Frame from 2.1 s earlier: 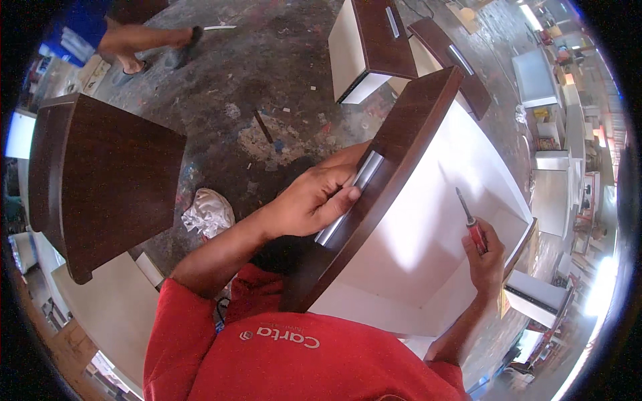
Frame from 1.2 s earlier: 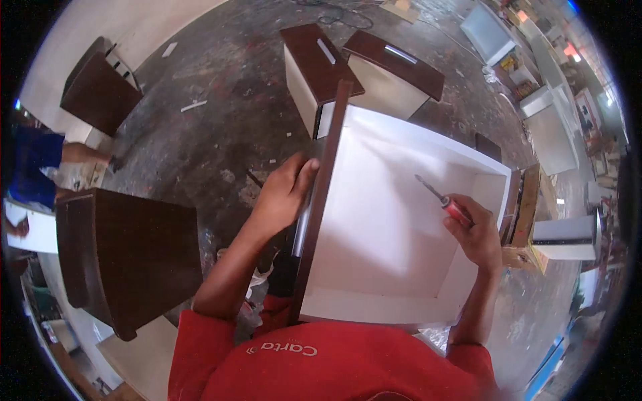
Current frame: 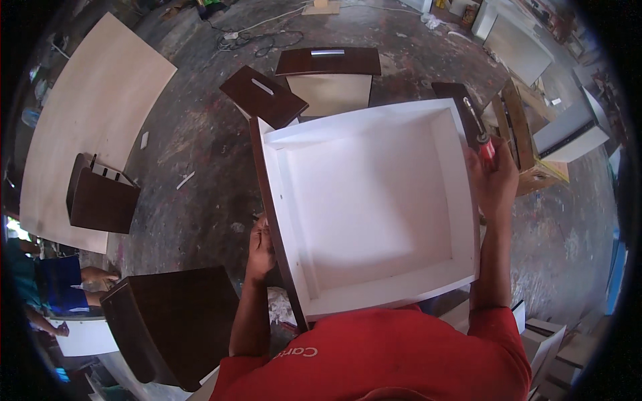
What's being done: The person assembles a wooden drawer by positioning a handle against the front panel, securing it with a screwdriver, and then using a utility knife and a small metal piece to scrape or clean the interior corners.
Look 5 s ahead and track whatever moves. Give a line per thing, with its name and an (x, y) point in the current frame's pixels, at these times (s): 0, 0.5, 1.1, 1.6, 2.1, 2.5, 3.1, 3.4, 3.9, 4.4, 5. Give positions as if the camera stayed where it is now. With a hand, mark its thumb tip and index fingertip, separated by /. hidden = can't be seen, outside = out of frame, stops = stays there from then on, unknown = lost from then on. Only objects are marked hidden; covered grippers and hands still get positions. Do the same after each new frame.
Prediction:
white drawer with dark brown front: (366, 206) (360, 211) (359, 211) (363, 200) (365, 193) (363, 196) (334, 195) (331, 185) (333, 180) (354, 196) (379, 188)
red-handled screwdriver: (483, 140) (483, 145) (473, 142) (460, 136) (460, 134) (456, 133) (483, 181) (445, 236) (433, 281) stops
clear plastic bottle with blue cap: hidden hidden hidden hidden hidden hidden (493, 280) (493, 280) (493, 280) (494, 282) (550, 246)
left hand: (262, 219)/(280, 218) (256, 230)/(272, 226) (252, 221)/(249, 208) (298, 215)/(284, 184) (302, 206)/(287, 173) (295, 193)/(280, 162) (289, 197)/(272, 169) (292, 203)/(272, 171) (302, 224)/(282, 192) (315, 246)/(293, 215) (367, 253)/(367, 217)
right hand: (467, 153)/(479, 142) (458, 165)/(473, 149) (455, 158)/(468, 146) (436, 155)/(452, 146) (435, 157)/(450, 146) (432, 157)/(445, 146) (457, 184)/(445, 179) (434, 240)/(434, 242) (444, 284)/(444, 289) (484, 278)/(488, 282) (551, 241)/(555, 241)

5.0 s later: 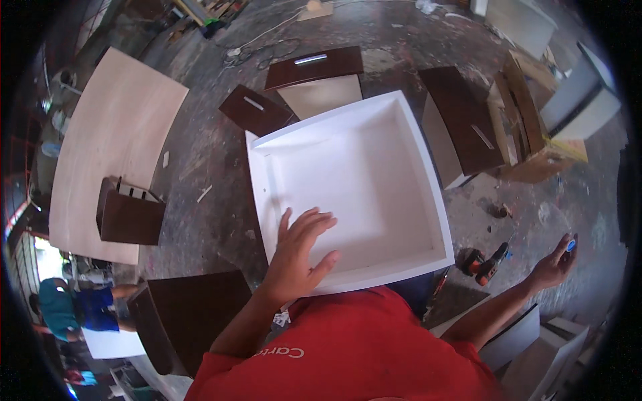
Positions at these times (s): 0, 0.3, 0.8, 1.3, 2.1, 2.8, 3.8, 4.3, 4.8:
clear plastic bottle with blue cap: (558, 246) (439, 211) (294, 206) (295, 182) (303, 166) (299, 168) (233, 234) (282, 256) (293, 255)
small metal blade: hidden hidden hidden hidden hidden (512, 143) (301, 134) (299, 142) (299, 141)
left hand: (335, 255)/(332, 221) (375, 263)/(363, 200) (317, 218)/(313, 196) (310, 183)/(320, 177) (311, 149)/(329, 159) (307, 149)/(326, 158) (238, 231)/(232, 228) (289, 253)/(274, 254) (300, 256)/(285, 253)
right hand: (565, 236)/(571, 236) (504, 224)/(516, 188) (485, 123)/(490, 123) (491, 132)/(501, 129) (514, 148)/(516, 146) (515, 149)/(511, 147) (316, 139)/(310, 135) (313, 143)/(308, 142) (312, 141)/(306, 142)

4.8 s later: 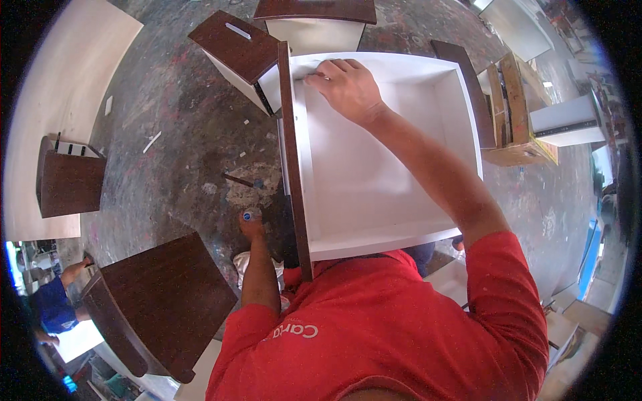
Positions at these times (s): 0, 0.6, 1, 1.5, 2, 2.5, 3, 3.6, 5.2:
white drawer with dark brown front: (379, 158) (379, 158) (373, 150) stops
small metal blade: (302, 79) (297, 75) (290, 74) (294, 74) (291, 69) (292, 69) (291, 67) (293, 70) (292, 79)
left hand: (259, 214)/(241, 212) (249, 201)/(224, 203) (295, 161)/(270, 106) (296, 161)/(271, 106) (297, 159)/(269, 103) (299, 158)/(275, 104) (297, 153)/(272, 102) (295, 151)/(270, 99) (293, 150)/(269, 98)
right hand: (319, 81)/(313, 82) (313, 83)/(307, 83) (311, 78)/(307, 79) (316, 76)/(311, 77) (313, 71)/(304, 71) (314, 71)/(306, 71) (314, 67)/(301, 66) (314, 70)/(306, 72) (314, 81)/(299, 78)

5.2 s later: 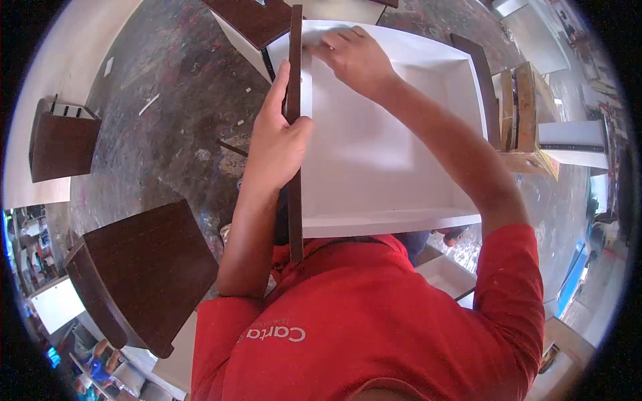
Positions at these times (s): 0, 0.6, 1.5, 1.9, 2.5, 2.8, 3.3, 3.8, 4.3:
right hand: (331, 55)/(316, 49) (335, 53)/(319, 47) (328, 55)/(313, 49) (327, 58)/(314, 52) (325, 65)/(315, 56) (324, 66)/(316, 57) (321, 65)/(315, 58) (329, 61)/(321, 55) (330, 62)/(322, 54)

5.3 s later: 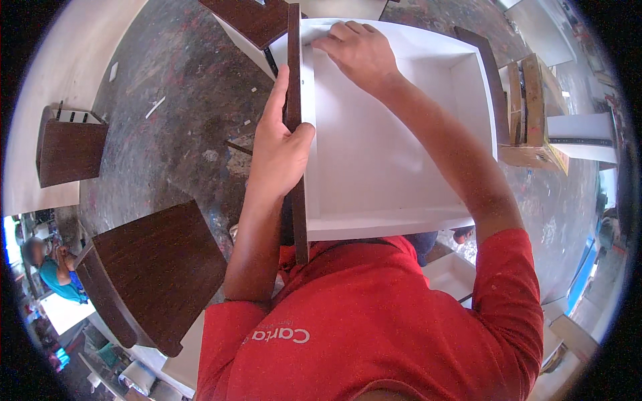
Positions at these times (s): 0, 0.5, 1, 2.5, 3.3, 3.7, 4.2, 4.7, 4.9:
white drawer with dark brown front: (391, 128) (391, 129) (390, 128) (388, 130) (381, 135) stops
small metal blade: (311, 44) (309, 43) hidden (306, 52) (304, 54) (319, 58) (314, 59) stops
left hand: (305, 125)/(285, 69) (303, 125)/(281, 67) (305, 120)/(283, 65) (306, 146)/(278, 82) (306, 154)/(273, 91) stops
right hand: (331, 49)/(322, 44) (331, 47)/(319, 45) (331, 42)/(327, 39) (319, 61)/(321, 52) (316, 61)/(319, 55) (328, 68)/(333, 60) (320, 71)/(329, 63) stops

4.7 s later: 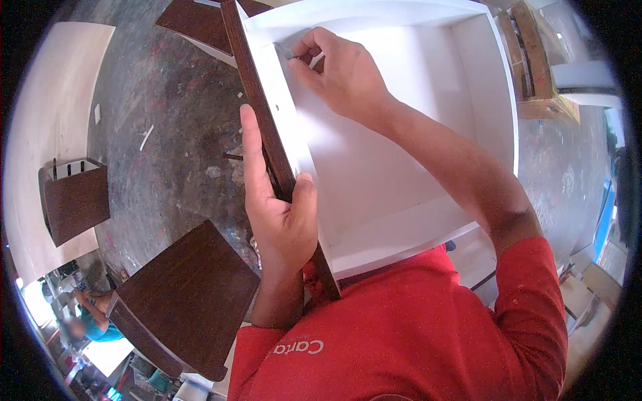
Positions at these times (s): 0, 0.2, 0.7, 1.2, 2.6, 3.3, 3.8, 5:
white drawer with dark brown front: (386, 132) (386, 133) (386, 133) (385, 134) (391, 137) (389, 134) (393, 136) (396, 119)
small metal blade: (285, 52) (286, 54) (304, 25) (327, 42) (289, 32) (279, 34) (295, 27) (289, 142)
right hand: (296, 65)/(305, 54) (297, 63)/(306, 54) (307, 33)/(316, 20) (334, 59)/(318, 39) (293, 39)/(304, 36) (288, 47)/(296, 39) (298, 43)/(306, 35) (307, 170)/(313, 157)

